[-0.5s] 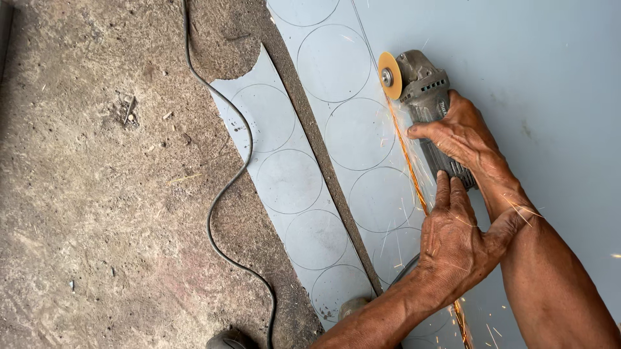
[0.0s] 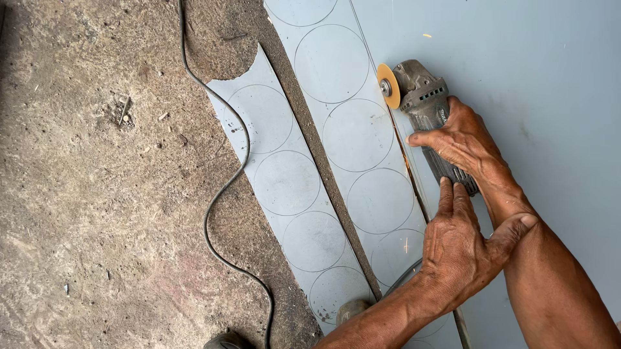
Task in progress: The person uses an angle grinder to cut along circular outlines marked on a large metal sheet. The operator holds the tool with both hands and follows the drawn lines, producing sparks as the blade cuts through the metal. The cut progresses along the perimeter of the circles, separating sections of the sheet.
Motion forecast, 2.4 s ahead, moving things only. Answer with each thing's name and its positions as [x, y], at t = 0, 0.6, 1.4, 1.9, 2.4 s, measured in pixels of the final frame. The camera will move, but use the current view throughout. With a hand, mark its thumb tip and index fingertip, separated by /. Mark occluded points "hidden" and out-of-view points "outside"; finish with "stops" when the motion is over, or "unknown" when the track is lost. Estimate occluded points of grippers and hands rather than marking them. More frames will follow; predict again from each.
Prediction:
angle grinder with orange disc: [431, 120] [430, 117] [435, 119] [503, 125] hidden
black power cord: [208, 213] [208, 213] [208, 213] [257, 282] [155, 180]
left hand: [533, 228]/[456, 193] [530, 223]/[452, 188] [490, 231]/[432, 197] [418, 322]/[381, 282] [96, 228]/[98, 215]
right hand: [395, 138]/[419, 95] [397, 137]/[417, 107] [402, 133]/[416, 103] [523, 70]/[494, 57] unknown

